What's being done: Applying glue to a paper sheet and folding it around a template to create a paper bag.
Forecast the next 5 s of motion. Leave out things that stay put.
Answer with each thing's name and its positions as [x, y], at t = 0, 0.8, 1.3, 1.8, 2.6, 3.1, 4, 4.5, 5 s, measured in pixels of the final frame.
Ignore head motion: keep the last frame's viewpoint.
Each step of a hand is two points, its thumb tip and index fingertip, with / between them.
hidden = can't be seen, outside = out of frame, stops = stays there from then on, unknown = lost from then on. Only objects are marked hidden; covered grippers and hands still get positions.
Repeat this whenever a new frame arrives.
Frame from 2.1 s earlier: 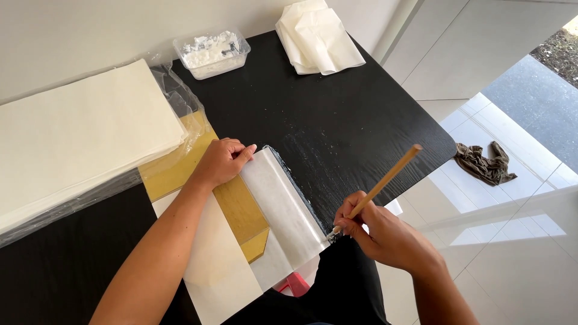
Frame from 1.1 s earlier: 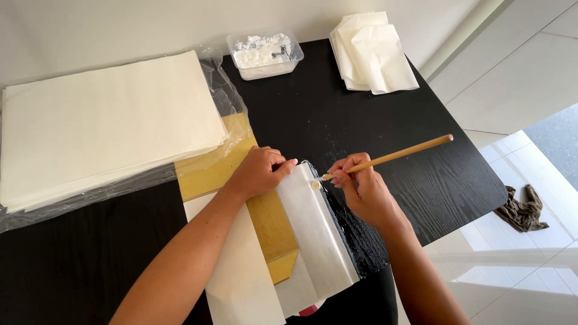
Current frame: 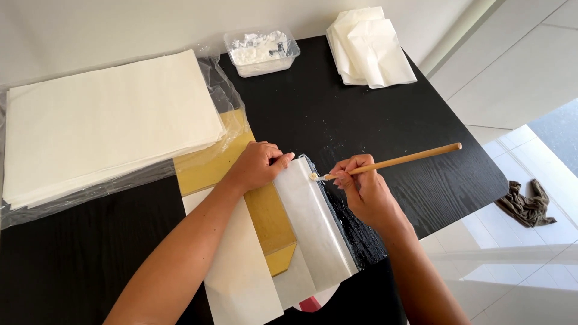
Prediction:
wooden-handled glue brush: [386, 164] [377, 210] [383, 213] [376, 179] [354, 128] [363, 141] [409, 221] [435, 250] [497, 199]
left hand: [292, 156]/[285, 169] [294, 154]/[287, 170] [293, 155]/[288, 169] [293, 157]/[285, 169] [293, 155]/[285, 168] [293, 154]/[286, 167] [291, 155]/[285, 170] [295, 157]/[283, 154] [295, 150]/[282, 163]
right hand: [340, 173]/[349, 172] [360, 244]/[365, 250] [367, 249]/[371, 253] [345, 208]/[347, 204] [318, 151]/[325, 147] [325, 156]/[331, 153] [368, 243]/[370, 244] [391, 271]/[393, 272] [425, 206]/[424, 206]

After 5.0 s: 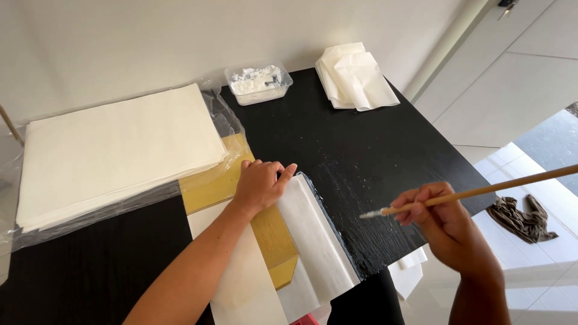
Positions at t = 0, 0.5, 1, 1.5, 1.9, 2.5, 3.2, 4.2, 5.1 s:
wooden-handled glue brush: [474, 192] [396, 59] [315, 62] [310, 84] stops
white paper sheet folded into a bag: [275, 257] [273, 245] [270, 230] [272, 232] [269, 248] [272, 253] [269, 251] [278, 256] [278, 254]
left hand: [294, 167]/[282, 182] [289, 182]/[286, 187] [282, 180]/[281, 188] [283, 179]/[280, 186] [280, 179]/[281, 185] [278, 179]/[278, 186] [238, 181]/[241, 163] [265, 296]/[244, 267] [278, 298]/[252, 231]
right hand: [416, 209]/[415, 209] [365, 68]/[353, 72] [295, 67]/[298, 68] [295, 86]/[311, 94] [345, 165]/[323, 178] [354, 179]/[315, 204] [356, 212]/[314, 202] [356, 218]/[312, 205] [349, 207]/[306, 199]

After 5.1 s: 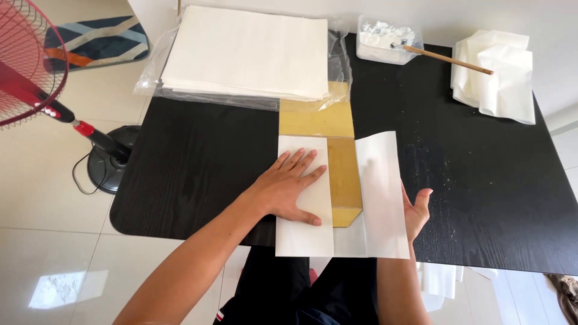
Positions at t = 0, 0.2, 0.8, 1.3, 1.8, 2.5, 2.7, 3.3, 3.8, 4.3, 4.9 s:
white paper sheet folded into a bag: [339, 197] [340, 196] [337, 197] [324, 197] [325, 197] [325, 198] [341, 200] [340, 200] [326, 199] stops
left hand: [325, 228]/[324, 170] [325, 226]/[321, 165] [328, 227]/[322, 163] [327, 226]/[323, 161] [328, 227]/[321, 161] [329, 228]/[320, 161] [329, 229]/[321, 163] [326, 216]/[319, 161] [332, 219]/[321, 151] [334, 216]/[327, 160] [332, 227]/[331, 161]
right hand: [428, 189]/[386, 165] [429, 189]/[385, 164] [429, 193]/[385, 166] [421, 183]/[377, 159] [355, 152]/[361, 133] [369, 137]/[361, 136] [391, 146]/[385, 136] [429, 188]/[389, 164] [382, 156]/[348, 153] [366, 153]/[345, 151] [341, 257]/[342, 244]

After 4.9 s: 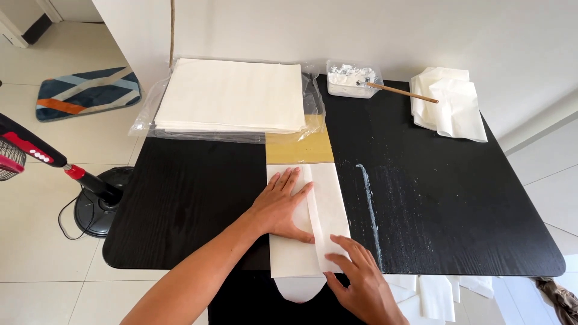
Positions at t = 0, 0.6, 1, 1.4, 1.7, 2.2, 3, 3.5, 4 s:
left hand: [316, 243]/[312, 183] [314, 243]/[315, 183] [321, 224]/[314, 182] [319, 230]/[314, 181] [320, 233]/[310, 184] [308, 209]/[311, 183] [315, 296]/[321, 255] [308, 275]/[312, 248] [316, 188]/[309, 162]
right hand: [327, 273]/[326, 259] [322, 272]/[320, 271] [321, 271]/[319, 271] [319, 286]/[318, 271] [323, 211]/[322, 196] [316, 261]/[324, 212] [318, 206]/[310, 188] [311, 205]/[310, 175] [313, 274]/[338, 215]

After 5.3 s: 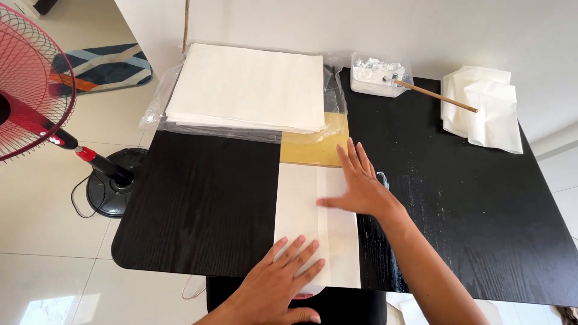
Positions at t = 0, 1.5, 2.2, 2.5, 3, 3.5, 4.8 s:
white paper sheet folded into a bag: [316, 224] [316, 224] [316, 223] [316, 226] [316, 230] [318, 233] [311, 237]
left hand: [321, 321]/[325, 260] [293, 287]/[328, 239] outside/[328, 291] [296, 312]/[294, 234] [315, 292]/[296, 239] [314, 295]/[298, 249] [300, 233]/[292, 216]
right hand: [316, 202]/[339, 145] [317, 199]/[340, 144] [315, 165]/[354, 121] [327, 254]/[349, 187] [324, 290]/[341, 240] [347, 286]/[346, 244] [345, 256]/[344, 231]

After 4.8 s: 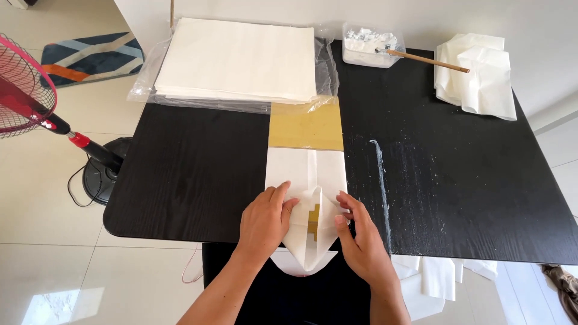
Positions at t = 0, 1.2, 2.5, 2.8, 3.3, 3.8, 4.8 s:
left hand: [295, 200]/[287, 183] [309, 204]/[312, 200] [297, 213]/[301, 210] [302, 210]/[302, 207] [301, 216]/[312, 207] [310, 201]/[317, 190] [299, 213]/[306, 190]
right hand: [339, 217]/[339, 195] [327, 203]/[324, 195] [331, 220]/[334, 197] [329, 220]/[330, 199] [331, 218]/[332, 197] [321, 201]/[317, 190] [332, 218]/[328, 195]

